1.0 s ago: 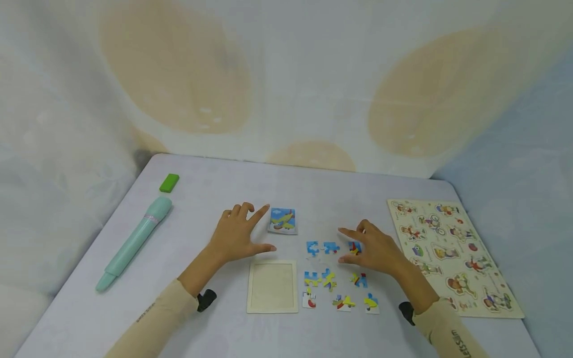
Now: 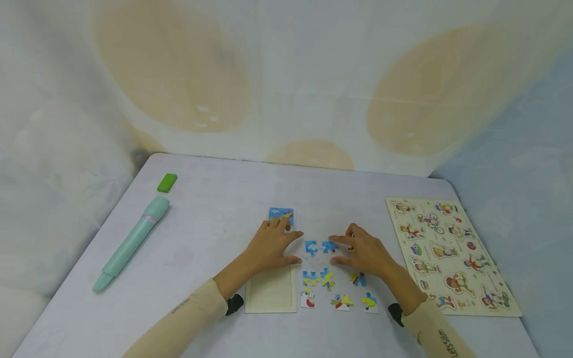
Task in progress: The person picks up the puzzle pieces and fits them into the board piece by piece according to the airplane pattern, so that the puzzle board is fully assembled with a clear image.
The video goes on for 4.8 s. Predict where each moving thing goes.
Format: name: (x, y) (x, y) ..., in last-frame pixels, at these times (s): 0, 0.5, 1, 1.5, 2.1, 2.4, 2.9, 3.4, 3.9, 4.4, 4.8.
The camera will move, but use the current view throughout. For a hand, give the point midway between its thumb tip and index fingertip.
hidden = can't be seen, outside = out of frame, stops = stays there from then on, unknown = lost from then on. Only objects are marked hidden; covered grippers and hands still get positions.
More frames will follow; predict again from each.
blue corner puzzle piece with cloud: (311, 247) (311, 247) (312, 246) (311, 247) (293, 247) (286, 248) (280, 253) (262, 264) (258, 269) stops
left hand: (303, 247) (311, 248) (313, 249) (312, 249) (295, 249) (288, 251) (282, 255) (264, 267) (259, 273) stops
right hand: (331, 250) (331, 250) (332, 251) (331, 250) (330, 250) (329, 250) (329, 251) (326, 252) (316, 257) (298, 275) (292, 283)

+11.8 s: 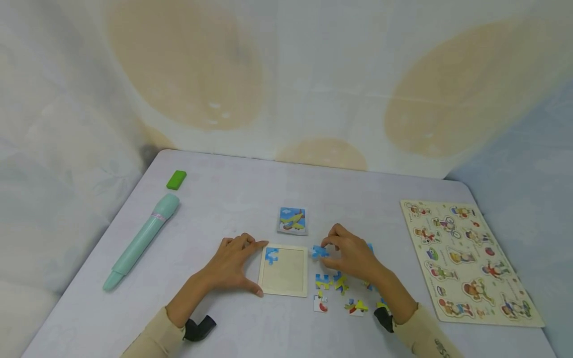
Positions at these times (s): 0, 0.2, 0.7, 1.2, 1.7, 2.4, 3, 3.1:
blue sky edge puzzle piece: (320, 252) (312, 254) (299, 254) (291, 256) (286, 254) stops
right hand: (322, 256) (314, 257) (301, 256) (294, 256) (290, 255) (286, 253) (285, 268) (285, 268)

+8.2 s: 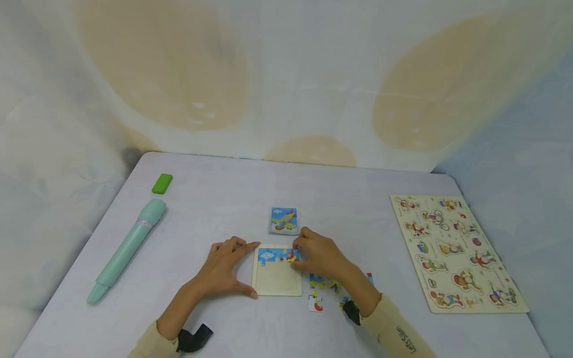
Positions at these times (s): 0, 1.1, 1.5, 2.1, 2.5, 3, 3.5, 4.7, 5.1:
blue and yellow edge puzzle piece: (316, 281) (316, 281) (316, 281) (316, 281) (316, 281) (316, 281) (316, 280) (305, 275) (292, 272)
right hand: (293, 259) (290, 259) (289, 266) (288, 275) (305, 268) (326, 277) (320, 284) (310, 278) (296, 275)

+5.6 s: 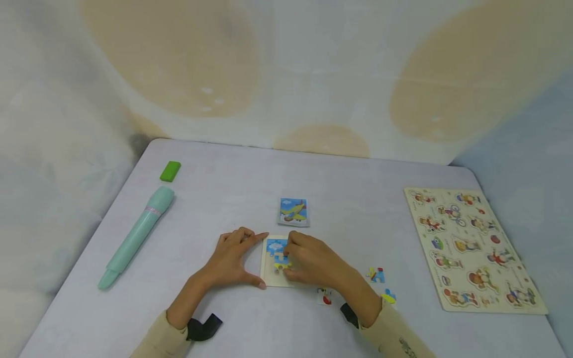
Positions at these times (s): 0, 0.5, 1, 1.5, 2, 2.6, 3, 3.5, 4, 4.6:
right hand: (286, 263) (279, 262) (276, 258) (273, 273) (272, 274) (299, 259) (329, 261) (348, 270) (345, 276) (343, 277)

